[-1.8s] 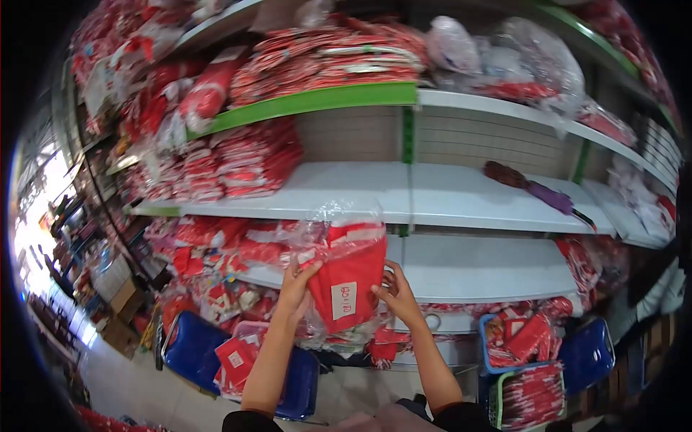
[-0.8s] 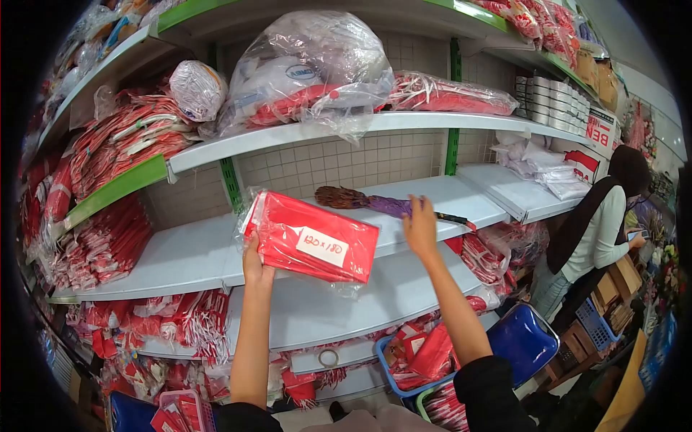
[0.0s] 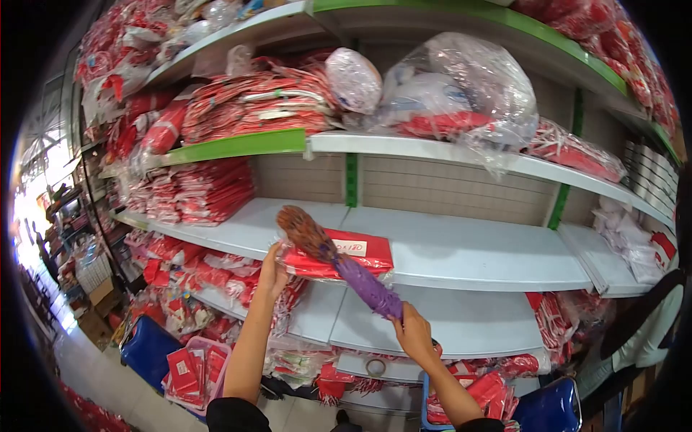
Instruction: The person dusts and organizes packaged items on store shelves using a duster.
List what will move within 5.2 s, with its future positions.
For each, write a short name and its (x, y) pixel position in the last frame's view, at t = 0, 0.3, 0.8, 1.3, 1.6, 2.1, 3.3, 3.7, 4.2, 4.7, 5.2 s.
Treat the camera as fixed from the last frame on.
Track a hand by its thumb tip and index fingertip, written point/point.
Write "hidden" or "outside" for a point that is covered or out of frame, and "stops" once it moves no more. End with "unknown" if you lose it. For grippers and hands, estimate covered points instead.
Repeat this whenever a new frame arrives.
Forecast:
red packet labeled 120x180: (341, 255) (320, 262) (272, 248) (268, 254) (272, 256) (264, 257) (283, 233) (295, 252) (284, 254) (293, 252) (283, 252)
purple and brown feather duster: (357, 278) (328, 283) (322, 276) (325, 263) (315, 276) (304, 296) (329, 268) (303, 286) (352, 253) (302, 291) (330, 245)
left hand: (284, 245)/(289, 240) (275, 262)/(278, 257) (237, 264)/(235, 249) (234, 274)/(230, 258) (239, 275)/(235, 259) (234, 266)/(223, 251) (243, 236)/(246, 236) (251, 258)/(259, 254) (248, 256)/(258, 254) (246, 258)/(257, 255) (253, 251)/(256, 247)
right hand: (393, 314)/(401, 306) (362, 319)/(372, 315) (329, 320)/(339, 323) (322, 310)/(332, 314) (327, 316)/(333, 324) (326, 338)/(333, 341) (330, 320)/(334, 322) (334, 317)/(347, 315) (357, 283)/(371, 283) (336, 319)/(346, 316) (336, 278)/(349, 276)

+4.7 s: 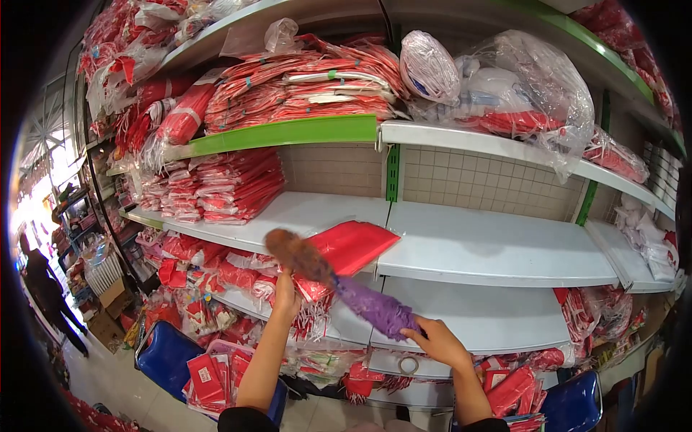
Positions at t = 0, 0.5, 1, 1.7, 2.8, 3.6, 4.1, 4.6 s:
red packet labeled 120x180: (344, 253) (335, 256) (386, 216) (412, 243) (359, 229) (296, 210) stops
purple and brown feather duster: (355, 295) (382, 244) (462, 233) (480, 227) stops
left hand: (291, 262)/(302, 258) (301, 255)/(303, 249) (365, 225)/(366, 210) (375, 244)/(378, 232) (345, 222)/(337, 207) (286, 222)/(282, 212) (279, 219)/(275, 210) (280, 222)/(278, 216)
right hand: (406, 327)/(413, 322) (401, 281)/(412, 278) (480, 259)/(488, 244) (460, 260)/(455, 235) (362, 260)/(366, 238) (292, 232)/(295, 219) (285, 232)/(288, 219) (284, 236)/(291, 218)

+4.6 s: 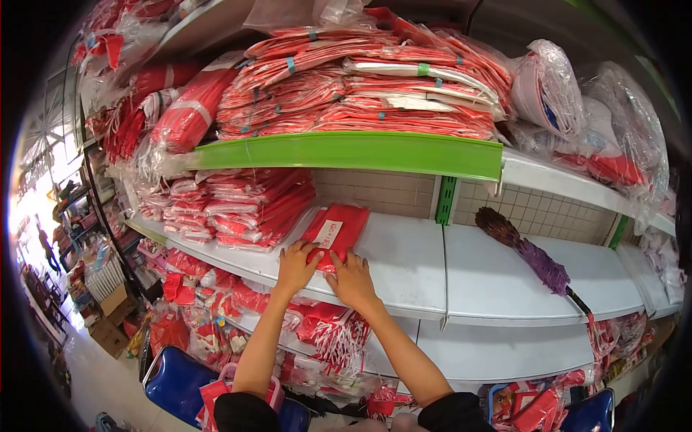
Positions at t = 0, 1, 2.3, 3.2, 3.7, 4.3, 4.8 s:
purple and brown feather duster: (536, 259) (536, 259) (536, 259) (536, 259) (531, 257) (509, 287) (503, 307)
red packet labeled Lispang 3 meter: (216, 397) (220, 405) (237, 401) (296, 333) hidden hidden hidden
left hand: (320, 255)/(315, 245) (217, 408)/(214, 405) (214, 405)/(211, 402) unknown
right hand: (327, 274)/(335, 251) (252, 390)/(244, 379) (238, 395)/(244, 400) (322, 322)/(330, 293) (551, 281)/(564, 263) (556, 346)/(558, 350) (548, 363)/(548, 368)

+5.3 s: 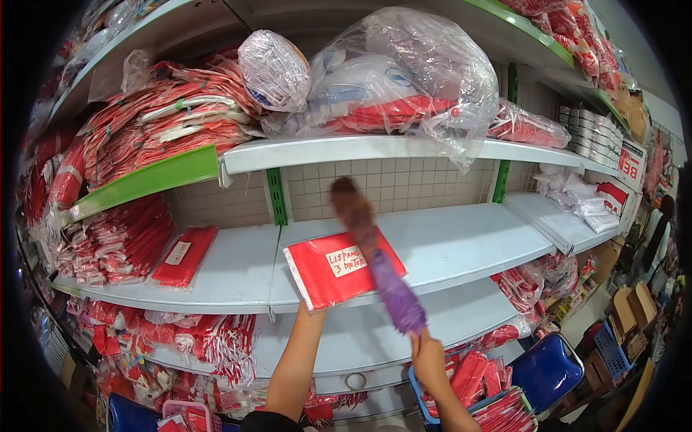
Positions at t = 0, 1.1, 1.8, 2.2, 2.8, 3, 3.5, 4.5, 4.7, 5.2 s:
purple and brown feather duster: (386, 275) (405, 275) (396, 279) (402, 281) (388, 282) (449, 256) (481, 242) (341, 306) (354, 276) (361, 290)
red packet labeled Lispang 3 meter: hidden hidden hidden hidden hidden hidden (430, 302) (355, 259) (354, 266) (349, 270)
right hand: (409, 334)/(416, 338) (418, 333)/(423, 334) (415, 336)/(421, 339) (423, 342)/(428, 345) (431, 336)/(430, 339) (450, 311)/(433, 318) (452, 305)/(453, 290) (387, 365)/(388, 356) (387, 339)/(386, 335) (398, 350)/(398, 344)

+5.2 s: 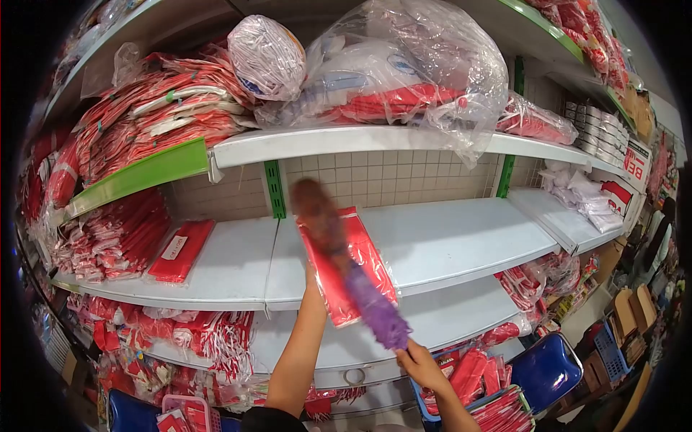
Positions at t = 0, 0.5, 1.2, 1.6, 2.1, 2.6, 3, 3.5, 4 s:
purple and brown feather duster: (360, 286) (386, 268) (400, 239) stops
red packet labeled Lispang 3 meter: (348, 266) (339, 265) (343, 266) (330, 244) (251, 254) (240, 251) (239, 246) (234, 247) (229, 248)
left hand: (312, 248)/(327, 246) (314, 247)/(329, 244) (309, 246)/(325, 242) (291, 234)/(323, 231) (223, 254)/(223, 229) (218, 272)/(220, 268) (218, 269)/(217, 262) (214, 272)/(211, 263) (188, 323)/(190, 311)
right hand: (397, 350)/(397, 344) (397, 343)/(398, 337) (408, 284)/(430, 256) (360, 292)/(357, 259) (248, 287)/(258, 257) (221, 294)/(230, 278) (220, 286)/(224, 268) (219, 289)/(219, 271) (219, 292)/(214, 271)

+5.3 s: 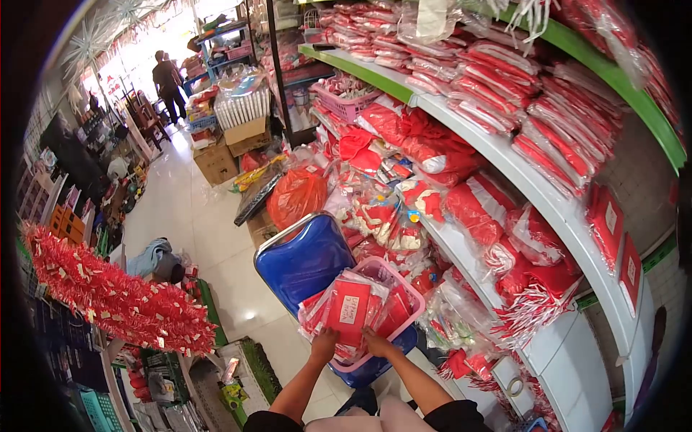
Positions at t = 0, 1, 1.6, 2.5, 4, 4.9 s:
purple and brown feather duster: hidden hidden hidden hidden (614, 394) (635, 353)
red packet labeled Lispang 3 meter: (348, 310) (429, 310) (567, 409) (646, 359) (644, 358) (640, 355)
left hand: (332, 341)/(337, 333) (421, 333)/(419, 331) (572, 404)/(574, 391) unknown
right hand: (369, 344)/(361, 328) (439, 318)/(438, 311) (602, 402)/(600, 389) unknown

